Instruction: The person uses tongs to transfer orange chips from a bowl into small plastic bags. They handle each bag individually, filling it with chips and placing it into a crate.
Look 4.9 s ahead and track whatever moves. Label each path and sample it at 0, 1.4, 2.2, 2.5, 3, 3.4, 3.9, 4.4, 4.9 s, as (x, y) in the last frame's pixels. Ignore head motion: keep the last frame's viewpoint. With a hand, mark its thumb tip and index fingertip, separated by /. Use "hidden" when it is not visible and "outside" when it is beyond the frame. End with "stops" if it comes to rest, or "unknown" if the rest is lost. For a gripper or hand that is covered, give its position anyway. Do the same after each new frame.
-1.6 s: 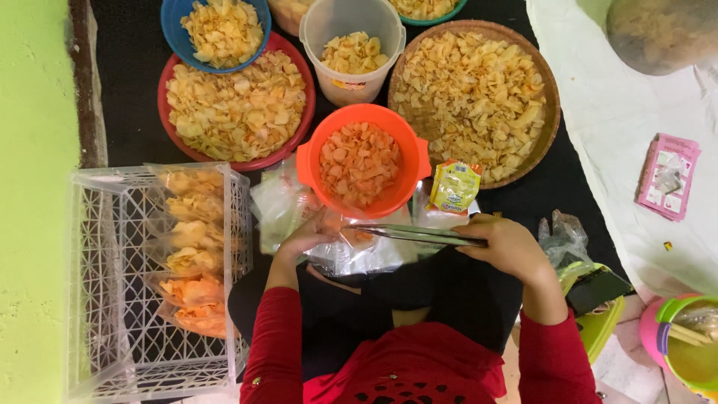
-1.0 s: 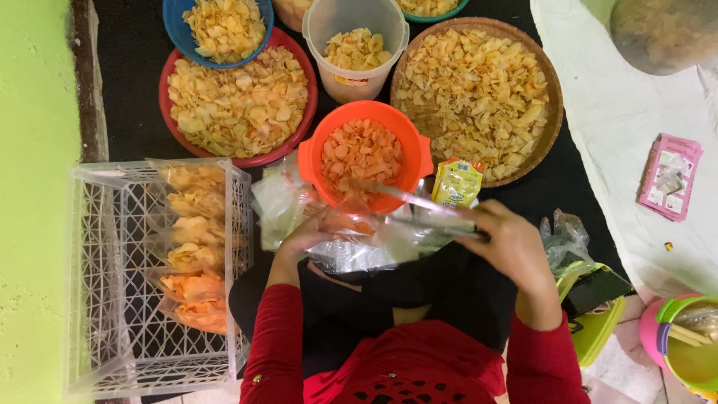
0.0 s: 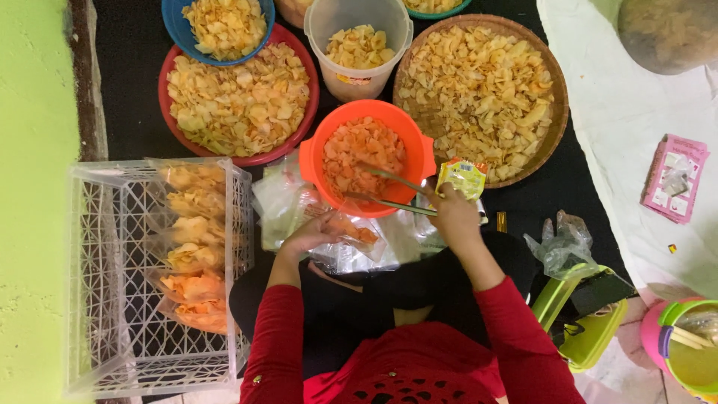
metal tongs: (396, 191) (420, 180) (404, 164) (386, 181) (386, 169) (397, 173) (410, 171) (416, 173) (431, 173)
right hand: (431, 220)/(426, 192) (458, 204)/(454, 179) (438, 194)/(438, 168) (430, 195)/(415, 182) (426, 188)/(416, 176) (427, 202)/(427, 175) (439, 200)/(440, 180) (445, 201)/(446, 182) (459, 207)/(461, 188)

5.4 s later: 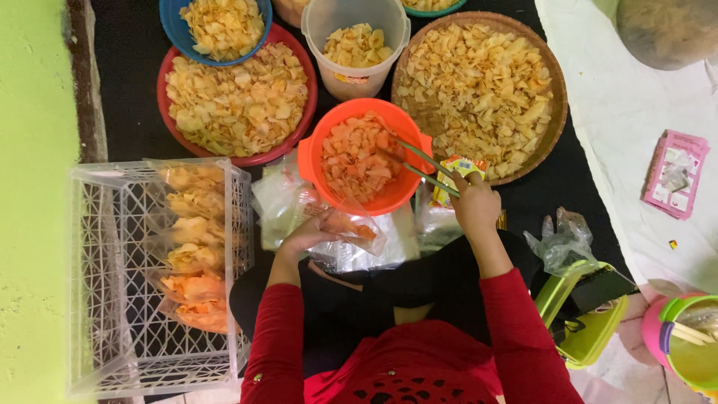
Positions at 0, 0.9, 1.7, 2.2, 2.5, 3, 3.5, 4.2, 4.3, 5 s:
metal tongs: (422, 166) (427, 227) (409, 178) (404, 189) (406, 186) (399, 178) (420, 219) (400, 146) (382, 162) (394, 169)
small clear bag of orange chips: (356, 229) (354, 227) (355, 228) (356, 227) (355, 228) (357, 226) (354, 226) (355, 221) (351, 220) (350, 196)
left hand: (340, 241)/(338, 204) (348, 237)/(345, 199) (339, 241)/(342, 207) (337, 240)/(339, 205) (340, 242)/(341, 208) (337, 239)/(338, 205) (334, 239)/(333, 204) (339, 234)/(342, 204) (340, 234)/(342, 206) (345, 210)/(347, 185)
right hand: (451, 196)/(455, 175) (477, 241)/(463, 221) (432, 205)/(432, 177) (430, 211)/(428, 195) (431, 213)/(433, 191) (418, 208)/(421, 192) (458, 235)/(452, 218) (414, 206)/(421, 176) (394, 213)/(405, 188) (379, 223)/(385, 202)

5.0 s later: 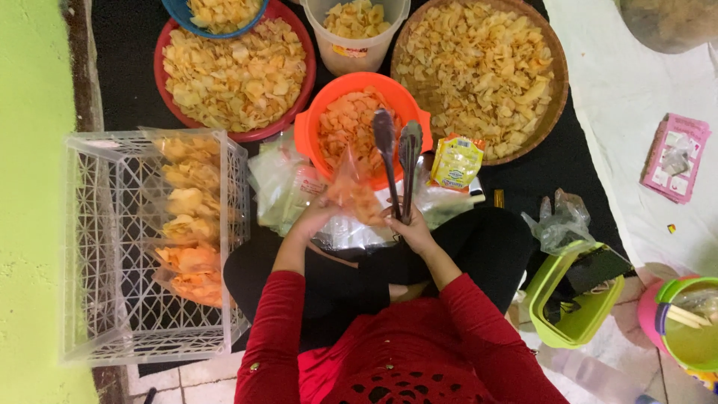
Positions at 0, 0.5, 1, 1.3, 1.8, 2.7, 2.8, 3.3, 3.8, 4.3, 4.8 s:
metal tongs: (398, 166) (387, 156) (416, 147) (403, 141) (399, 120) (395, 145) (407, 154) (404, 148) (410, 131) (410, 161) (364, 193)
small clear bag of orange chips: (353, 193) (348, 191) (347, 180) (350, 203) (366, 224) (364, 226) (366, 225) (366, 223) (365, 222) (364, 221) (365, 214)
yellow seasoning packet with clear wrapper: (457, 163) (457, 163) (457, 163) (457, 163) (457, 163) (457, 163) (457, 163) (457, 163) (457, 163) (457, 163) (490, 162)
left hand: (348, 208)/(350, 182) (357, 188)/(340, 155) (348, 198)/(332, 167) (364, 227)/(328, 180) (360, 245)/(364, 205) (358, 248)/(359, 213) (358, 249)/(360, 213) (355, 245)/(357, 212) (355, 245)/(359, 210) (356, 243)/(363, 211) (356, 224)/(355, 199)
right hand: (382, 220)/(388, 200) (360, 193)/(369, 196) (375, 186)/(382, 182) (387, 191)/(390, 184) (413, 148)/(447, 142) (428, 162)/(424, 133) (442, 172)/(445, 140) (417, 170)/(450, 164) (420, 157)/(444, 153) (408, 200)/(442, 169) (438, 189)/(449, 173)

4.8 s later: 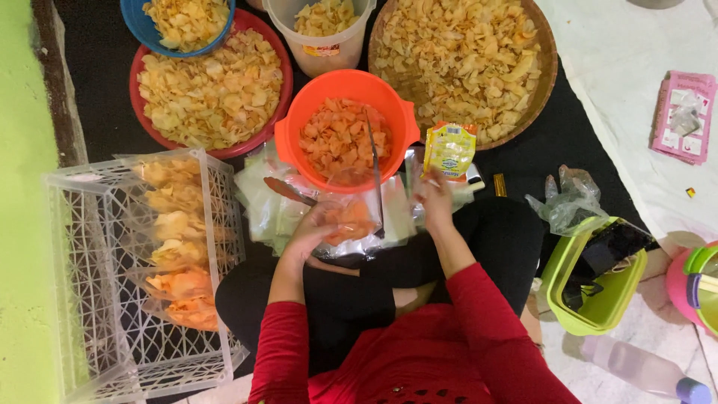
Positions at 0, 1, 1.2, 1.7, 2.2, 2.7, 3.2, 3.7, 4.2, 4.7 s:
metal tongs: (348, 196) (351, 196) (353, 194) (353, 194) (363, 205) (357, 205) (358, 200) (355, 196) (358, 196) (352, 195)
small clear bag of orange chips: (351, 217) (354, 220) (354, 219) (355, 220) (360, 230) (358, 230) (357, 229) (355, 227) (357, 229) (351, 221)
yellow seasoning packet with clear wrapper: (450, 151) (443, 156) (439, 153) (458, 151) (452, 113) (359, 83) (411, 95) (451, 114) (441, 149) (442, 144)
left hand: (344, 228)/(340, 204) (346, 229)/(345, 206) (348, 229)/(346, 206) (349, 230)/(347, 207) (353, 239)/(357, 218) (352, 238)/(353, 216) (350, 237)/(354, 214) (349, 236)/(351, 216) (352, 239)/(354, 217) (340, 236)/(338, 214)
right hand: (422, 183)/(432, 167) (445, 164)/(447, 171) (440, 169)/(436, 171) (464, 158)/(451, 160) (459, 125)/(459, 128) (368, 98)/(385, 79) (420, 110)/(437, 93) (450, 123)/(441, 130) (436, 154)/(420, 160) (394, 198)/(369, 217)

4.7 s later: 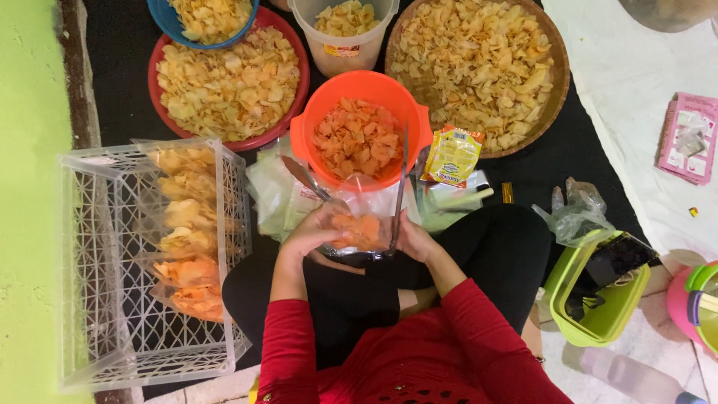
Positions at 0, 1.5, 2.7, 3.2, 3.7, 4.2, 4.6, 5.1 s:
metal tongs: (362, 199) (367, 196) (369, 193) (367, 191) (367, 188) (406, 142) stops
small clear bag of orange chips: (359, 224) (366, 231) (363, 227) (365, 223) (365, 226) (361, 200) stops
left hand: (348, 239)/(347, 217) (352, 249)/(356, 229) (354, 242)/(355, 223) (353, 242)/(354, 220) (352, 235)/(347, 213) (354, 216)/(348, 185) (355, 216)/(351, 186) (362, 227)/(353, 200)
right hand: (402, 204)/(377, 222) (394, 165)/(384, 173) (392, 164)/(382, 170) (403, 160)/(394, 165) (415, 198)/(377, 221) (436, 173)/(451, 152) (419, 171)/(444, 158) (424, 160)/(452, 150)

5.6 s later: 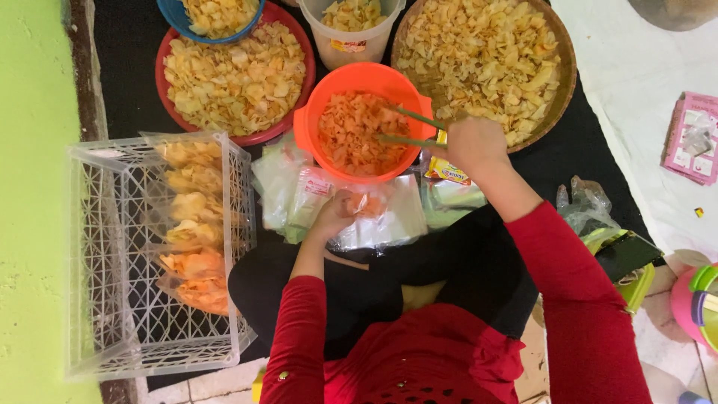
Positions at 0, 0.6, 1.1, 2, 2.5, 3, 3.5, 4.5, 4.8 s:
metal tongs: (413, 129) (410, 125) (388, 126) (418, 131) (403, 144) (389, 130) (421, 138) (415, 101) (402, 103)
small clear bag of orange chips: (366, 202) (363, 203) (360, 197) (362, 195) (364, 197) (364, 198) (365, 199) (348, 179) (344, 147)
left hand: (360, 220)/(354, 197) (352, 218)/(351, 193) (357, 219)/(348, 189) (353, 216)/(350, 189) (351, 216)/(349, 188) (352, 219)/(349, 190) (352, 215)/(346, 184) (329, 214)/(332, 161) (329, 189)/(330, 155)
right hand: (428, 152)/(460, 147) (421, 155)/(447, 132) (424, 142)/(428, 148) (445, 157)/(457, 131) (418, 164)/(433, 146) (414, 150)/(428, 128) (447, 154)/(467, 142) (462, 118)/(477, 115) (436, 128)/(443, 116)

